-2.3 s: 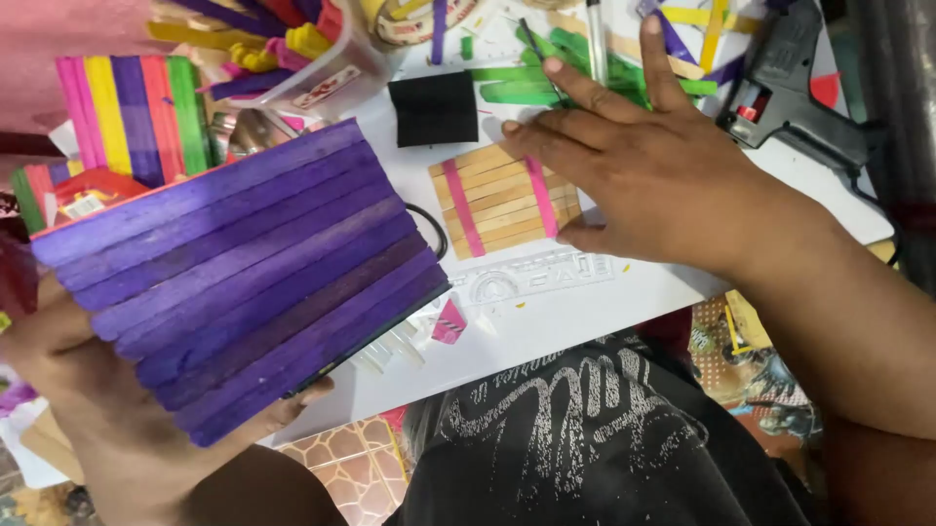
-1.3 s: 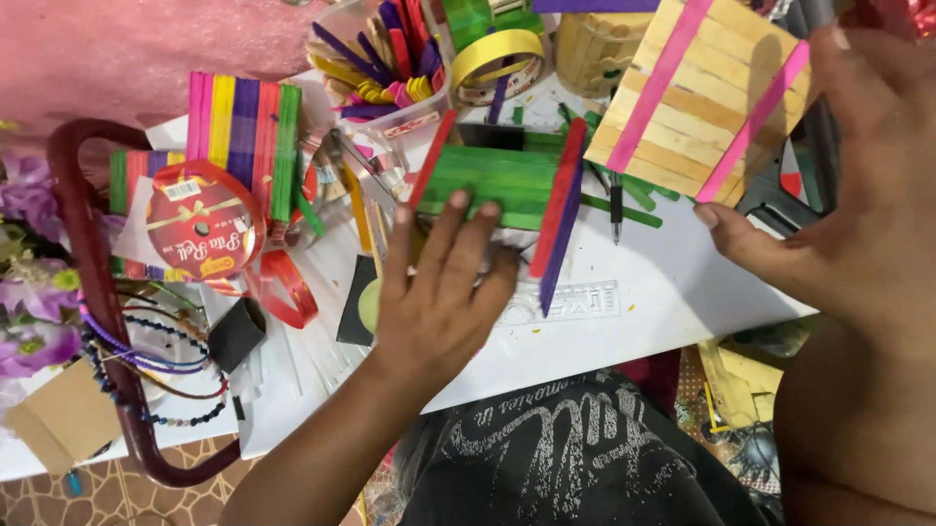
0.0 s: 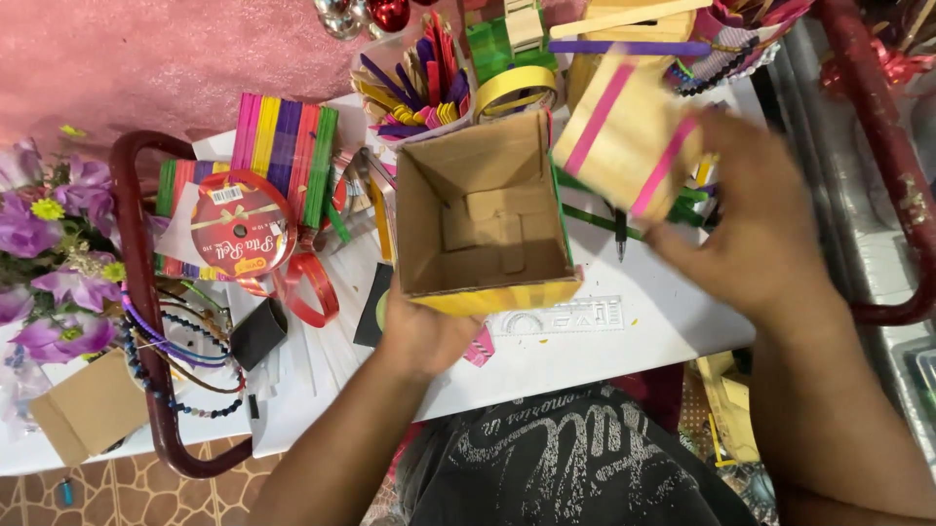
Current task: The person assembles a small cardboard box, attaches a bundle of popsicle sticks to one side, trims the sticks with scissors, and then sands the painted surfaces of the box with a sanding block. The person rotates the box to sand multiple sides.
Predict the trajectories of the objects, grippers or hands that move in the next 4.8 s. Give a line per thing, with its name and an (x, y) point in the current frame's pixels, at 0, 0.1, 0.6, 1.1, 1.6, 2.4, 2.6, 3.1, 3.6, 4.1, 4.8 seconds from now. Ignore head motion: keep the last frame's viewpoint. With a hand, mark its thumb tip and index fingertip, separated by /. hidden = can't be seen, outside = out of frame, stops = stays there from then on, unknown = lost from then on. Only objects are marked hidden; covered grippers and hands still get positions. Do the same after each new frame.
cardboard box covered with colored sticks: (483, 216) (476, 235) (420, 229) (402, 241) (518, 255) (549, 256) stops
popsicle stick panel with pink crosspieces: (629, 136) (614, 160) (603, 163) stops
clear plastic ruler: (559, 317) (559, 317) (559, 317) (530, 316) (673, 207) (587, 211) (573, 211) (556, 208) (555, 214) (550, 214) (507, 194)
left hand: (415, 247)/(483, 224) (410, 244)/(468, 213) (326, 293)/(400, 240) (309, 309)/(396, 248) (408, 273)/(456, 247) (461, 235)/(469, 180) (464, 239)/(467, 174) (470, 247)/(464, 189) (463, 242)/(469, 191) (465, 243)/(464, 192) (462, 246)/(470, 204)
right hand: (648, 218)/(674, 121) (634, 243)/(656, 141) (549, 343)/(549, 311) (575, 308)/(566, 297) (676, 258)/(690, 197) (650, 241)/(648, 179) (650, 238)/(641, 183) (651, 232)/(636, 172) (658, 250)/(617, 205) (657, 249)/(612, 203) (652, 248)/(607, 202)

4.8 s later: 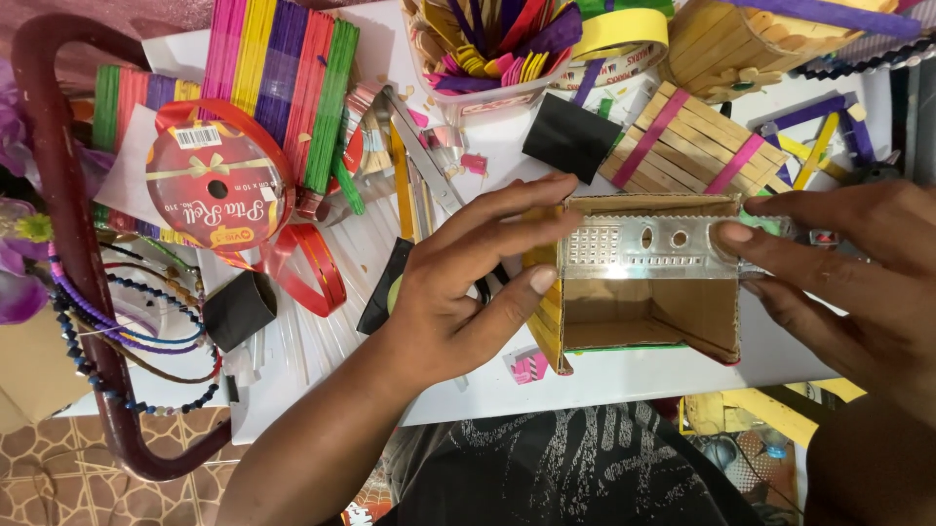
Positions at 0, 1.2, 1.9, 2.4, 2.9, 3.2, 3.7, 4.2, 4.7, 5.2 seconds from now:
cardboard box covered with colored sticks: (641, 283) (641, 283) (641, 283) (641, 283) (641, 283) (641, 283) (641, 283) (641, 283) (636, 286) (599, 304)
popsicle stick panel with pink crosspieces: (693, 148) (693, 148) (693, 148) (693, 148) (693, 148) (693, 148) (693, 148) (693, 148) (693, 148) (690, 167)
clear plastic ruler: (676, 247) (678, 246) (679, 245) (676, 248) (669, 243) (668, 246) (667, 248) (853, 159) (682, 176) (683, 187)
left hand: (549, 274)/(570, 219) (552, 271)/(577, 241) (555, 272)/(581, 241) (557, 272)/(578, 241) (554, 272)/(568, 242) (550, 272)/(562, 246) (550, 274)/(564, 245) (573, 382)/(576, 195) (583, 382)/(523, 167) (546, 399)/(482, 168)
right hand: (760, 285)/(728, 225) (772, 286)/(732, 225) (768, 285)/(726, 224) (748, 279)/(739, 234) (753, 277)/(752, 219) (750, 280)/(747, 218) (750, 280)/(749, 222) (910, 228)/(913, 139) (694, 243)/(746, 135) (701, 252)/(758, 134)

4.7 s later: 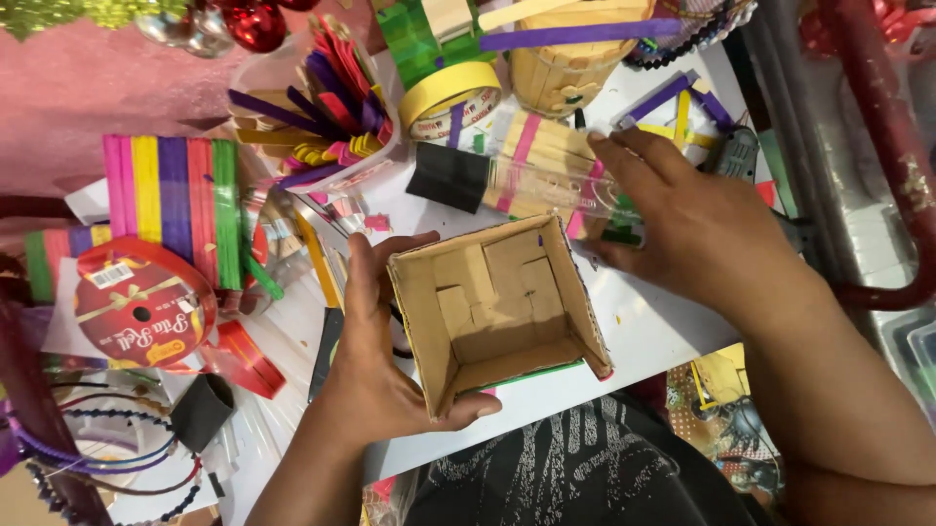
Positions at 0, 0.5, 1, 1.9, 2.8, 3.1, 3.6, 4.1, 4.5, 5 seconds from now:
cardboard box covered with colored sticks: (494, 310) (461, 345) (480, 328) stops
popsicle stick panel with pink crosspieces: (553, 172) (558, 177) (626, 145) (450, 213) (426, 245) (426, 243) (382, 250) stops
clear plastic ruler: (556, 186) (559, 205) (717, 252) (358, 233) (301, 273) (304, 270) (268, 275) (310, 251) (314, 250) (318, 249)
left hand: (490, 404)/(351, 238) (455, 429)/(313, 250) (524, 415)/(427, 222) (348, 279)/(400, 191) (323, 302)/(379, 230) (327, 304)/(369, 225) (292, 288)/(353, 297) (263, 292)/(310, 327) (265, 288)/(323, 293) (266, 285)/(325, 276)
right hand: (586, 242)/(596, 137) (594, 248)/(602, 135) (680, 273)/(715, 61) (513, 210)/(459, 21) (509, 230)/(464, 89) (507, 233)/(466, 86) (513, 263)/(430, 117) (531, 233)/(469, 124) (522, 225)/(466, 124) (516, 227)/(469, 126)

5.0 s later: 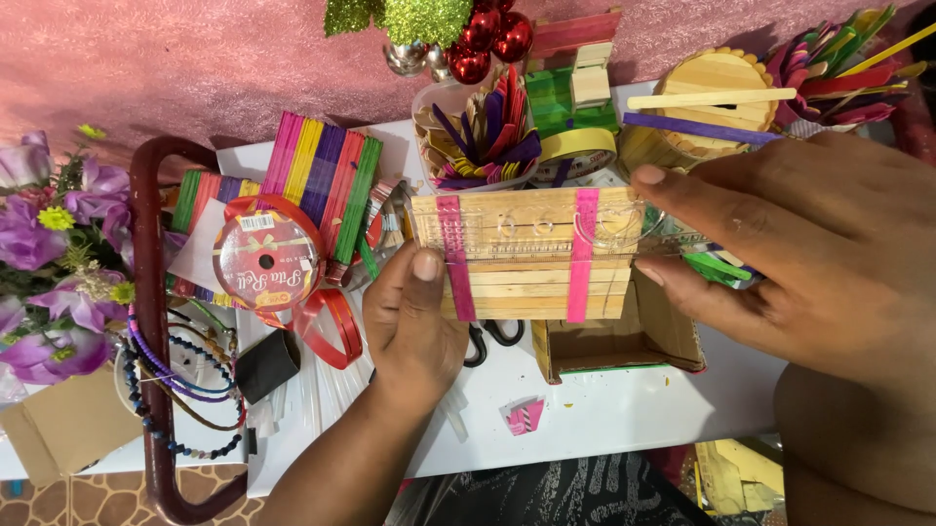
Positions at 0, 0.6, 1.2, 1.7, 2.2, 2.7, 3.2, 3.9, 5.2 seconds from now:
popsicle stick panel with pink crosspieces: (526, 253) (419, 202) (379, 184) (300, 176) (330, 201) (336, 179) (330, 189) (388, 385) (392, 280)
clear plastic ruler: (556, 228) (754, 85) (706, 114) (744, 144) stops
black-handled scissors: (488, 327) (488, 327) (488, 327) (488, 327) (462, 318) (483, 362) (602, 478) (559, 419) (615, 405)
left hand: (428, 257)/(467, 264) (381, 247)/(339, 194) (336, 239)/(307, 190) (288, 227)/(219, 175) (287, 221)/(223, 192) (331, 231)/(222, 164) (338, 248)/(287, 196) (355, 340)/(389, 328) (497, 380)/(578, 312)
right hand: (644, 262)/(644, 173) (768, 156)/(852, 194) (731, 140)/(755, 77) (470, 394)/(460, 347) (476, 354)/(487, 327) (507, 405)/(500, 326) outside/(592, 460) (682, 440)/(540, 430) (613, 505)/(580, 357)

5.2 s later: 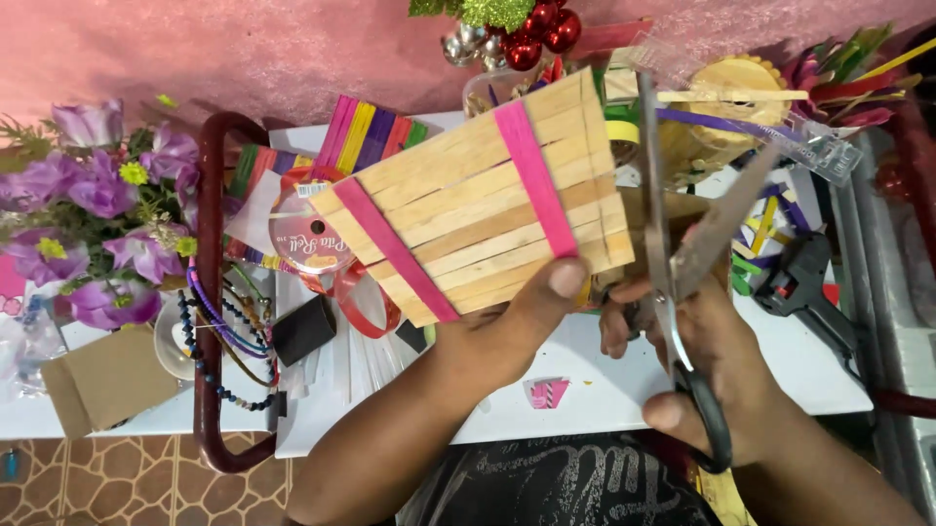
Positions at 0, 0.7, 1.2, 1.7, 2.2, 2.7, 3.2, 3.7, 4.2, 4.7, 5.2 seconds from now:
popsicle stick panel with pink crosspieces: (483, 197) (547, 253) (553, 293) (541, 280) (557, 292) (549, 293) (541, 288) (543, 284) (555, 288) (553, 287) (561, 304)
black-handled scissors: (673, 300) (699, 386) (685, 420) (673, 409) (674, 402) (659, 377) (655, 378) (650, 360) (659, 361) (652, 346) (670, 352)
left hand: (579, 269)/(635, 238) (669, 357)/(694, 310) (667, 398)/(672, 362) (640, 366)/(633, 333) (655, 377)/(651, 351) (642, 367)/(643, 363) (635, 359)/(658, 314) (635, 354)/(627, 349) (645, 355)/(642, 331) (641, 356)/(636, 316) (647, 372)/(620, 308)
right hand: (657, 411)/(622, 299) (677, 485)/(639, 352) (669, 513)/(632, 375) (648, 487)/(624, 381) (650, 492)/(629, 377) (626, 451)/(624, 375) (631, 456)/(620, 370) (621, 432)/(624, 367) (636, 437)/(629, 355) (623, 423)/(630, 362) (639, 425)/(644, 357)

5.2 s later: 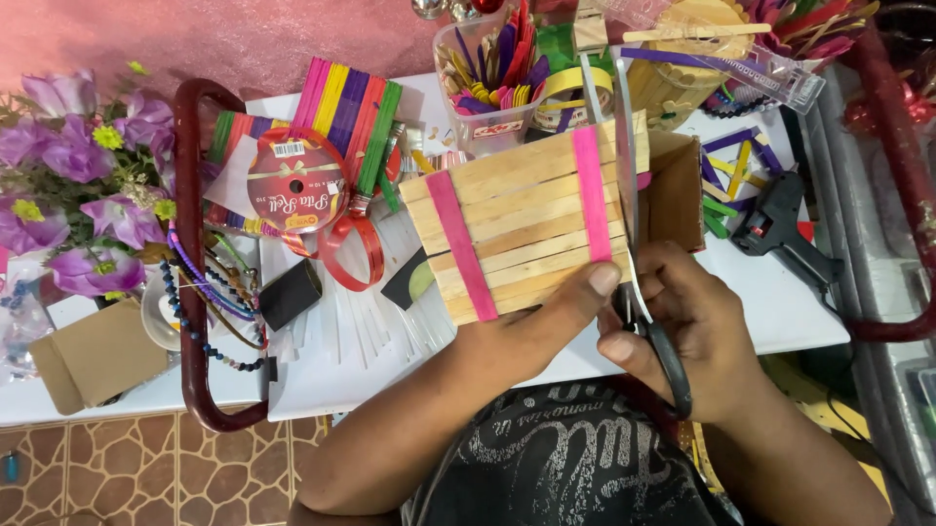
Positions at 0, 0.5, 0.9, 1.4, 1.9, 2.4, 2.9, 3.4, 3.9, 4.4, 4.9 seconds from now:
popsicle stick panel with pink crosspieces: (524, 219) (515, 224) (517, 244) (442, 240) (353, 183) (223, 185) (485, 291) (594, 248) (645, 189) (632, 192) (633, 193)
black-handled scissors: (635, 266) (620, 265) (625, 264) (602, 265) (537, 300) (486, 287) (496, 287) (506, 286) stops
left hand: (607, 274)/(582, 220) (602, 277)/(582, 222) (603, 301)/(583, 253) (533, 280)/(505, 209) (384, 199)/(409, 185) (375, 217)/(314, 161) (496, 232)/(508, 224) (641, 208)/(621, 177) (564, 202)/(589, 143) (588, 253)/(604, 156) (589, 260)/(595, 167)
right hand: (610, 343)/(615, 284) (600, 340)/(612, 290) (604, 342)/(608, 288) (577, 351)/(585, 288) (609, 390)/(511, 340) (503, 339)/(511, 272) (589, 423)/(609, 398) (634, 331)/(653, 238) (685, 265)/(677, 178) (665, 256)/(668, 182) (672, 263)/(664, 189)

